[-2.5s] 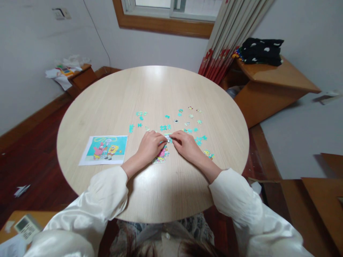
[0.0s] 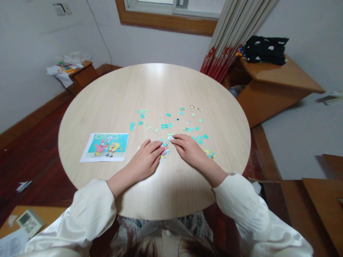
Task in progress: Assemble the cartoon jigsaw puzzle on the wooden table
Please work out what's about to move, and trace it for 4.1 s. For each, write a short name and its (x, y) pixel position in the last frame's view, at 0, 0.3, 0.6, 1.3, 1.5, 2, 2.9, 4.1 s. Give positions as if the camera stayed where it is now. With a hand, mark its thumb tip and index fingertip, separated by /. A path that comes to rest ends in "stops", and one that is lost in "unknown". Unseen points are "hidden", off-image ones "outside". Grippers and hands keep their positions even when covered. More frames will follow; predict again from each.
pale green puzzle piece: (139, 148) (139, 148) (139, 148) (139, 148) (139, 148) (139, 148) (142, 148) (138, 135)
left hand: (159, 155)/(166, 149) (159, 156)/(167, 150) (159, 155)/(166, 150) (164, 162)/(167, 149) (162, 163)/(164, 149) (132, 147)/(139, 139) (141, 152)/(144, 151) (138, 136)/(134, 145)
right hand: (174, 143)/(167, 142) (173, 143)/(166, 142) (174, 143)/(167, 142) (173, 147)/(167, 140) (174, 150)/(167, 141) (182, 148)/(174, 138) (192, 159)/(184, 146) (196, 157)/(189, 146)

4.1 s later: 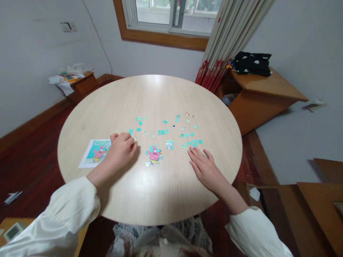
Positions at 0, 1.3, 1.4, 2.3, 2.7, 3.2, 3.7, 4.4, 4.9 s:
black and white puzzle piece: (174, 126) (174, 126) (174, 126) (174, 126) (174, 126) (173, 126) (175, 128) (180, 131) (180, 131)
left hand: (136, 142)/(132, 151) (149, 140)/(152, 144) (148, 140)/(151, 143) (153, 145)/(157, 141) (150, 141)/(154, 138) (149, 140)/(153, 138) (149, 140)/(154, 139) (149, 139)/(153, 139) (148, 142)/(148, 143)
right hand: (192, 161)/(185, 151) (185, 135)/(183, 135) (188, 134)/(187, 134) (181, 128)/(177, 132) (175, 128)/(173, 128) (175, 126)/(175, 128) (176, 128)/(176, 131) (201, 128)/(198, 131) (190, 134)/(188, 134)

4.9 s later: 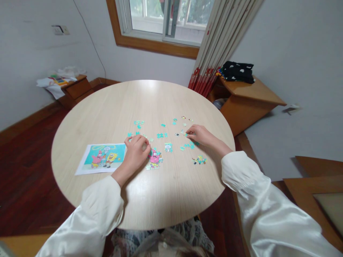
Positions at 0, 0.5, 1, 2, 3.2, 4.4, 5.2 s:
light turquoise puzzle piece: (182, 131) (183, 132) (182, 131) (180, 137) (169, 154) stops
left hand: (147, 145)/(148, 147) (144, 146)/(144, 148) (144, 146)/(144, 148) (149, 146)/(148, 149) (166, 152)/(168, 152) (160, 153)/(169, 152) (160, 152)/(169, 153)
right hand: (187, 137)/(185, 137) (182, 133)/(184, 136) (183, 133)/(182, 132) (178, 140)/(181, 136) (172, 157)/(167, 158) stops

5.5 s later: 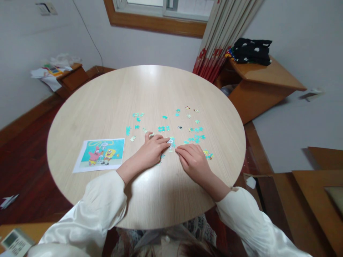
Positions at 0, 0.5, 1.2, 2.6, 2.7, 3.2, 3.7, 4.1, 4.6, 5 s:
turquoise Squidward puzzle section: (171, 142) (172, 142) (172, 143) (173, 143) (173, 142) (173, 147) (177, 158) stops
light turquoise puzzle piece: (171, 149) (171, 149) (171, 150) (172, 148) (172, 148) (173, 153) (177, 163) (180, 164) stops
left hand: (161, 147)/(171, 148) (157, 147)/(170, 144) (159, 150)/(172, 146) (161, 147)/(172, 147) (161, 147)/(172, 146) (165, 149)/(172, 151) (175, 162)/(175, 162) (176, 162)/(175, 162) (176, 162)/(175, 163) (173, 159)/(176, 161)
right hand: (179, 152)/(174, 151) (178, 153)/(172, 152) (173, 160)/(167, 156) (173, 157)/(168, 153) (174, 157)/(167, 154) (175, 160)/(169, 160) (177, 171)/(175, 169) (180, 170)/(180, 167) (182, 168)/(179, 169) (188, 158)/(184, 163)

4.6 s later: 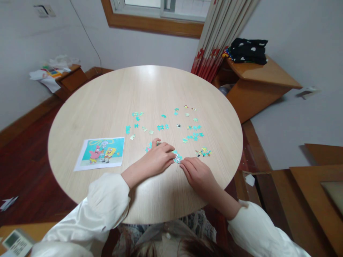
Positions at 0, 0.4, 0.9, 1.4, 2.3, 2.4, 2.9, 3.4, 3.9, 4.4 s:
turquoise Squidward puzzle section: (177, 156) (177, 156) (175, 156) (175, 156) (167, 145) stops
light turquoise puzzle piece: (179, 161) (180, 160) (179, 159) (178, 160) (166, 150) stops
left hand: (175, 159)/(174, 160) (172, 156)/(176, 158) (147, 151)/(157, 149) (150, 160)/(162, 154) (152, 161)/(163, 156) (152, 161)/(163, 156) (152, 162)/(163, 156) (151, 161)/(162, 155) (151, 161)/(163, 155) (150, 158)/(161, 153)
right hand: (181, 165)/(178, 166) (187, 155)/(183, 160) (184, 144)/(185, 149) (181, 159)/(175, 157) (166, 150)/(165, 146) stops

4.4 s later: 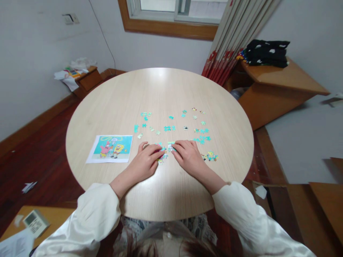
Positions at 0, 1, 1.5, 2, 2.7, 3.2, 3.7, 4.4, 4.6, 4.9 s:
turquoise Squidward puzzle section: (171, 147) (172, 146) (171, 142) (170, 143) (169, 142) (168, 142) (170, 141) stops
light turquoise puzzle piece: (170, 151) (171, 151) (170, 147) stops
right hand: (172, 150)/(170, 147) (173, 150)/(170, 146) (174, 149)/(170, 143) (174, 149)/(169, 142) (172, 149)/(168, 142) (172, 150)/(168, 142) (173, 149)/(169, 140) (174, 149)/(168, 140) (181, 143)/(175, 135) (208, 142)/(200, 135)

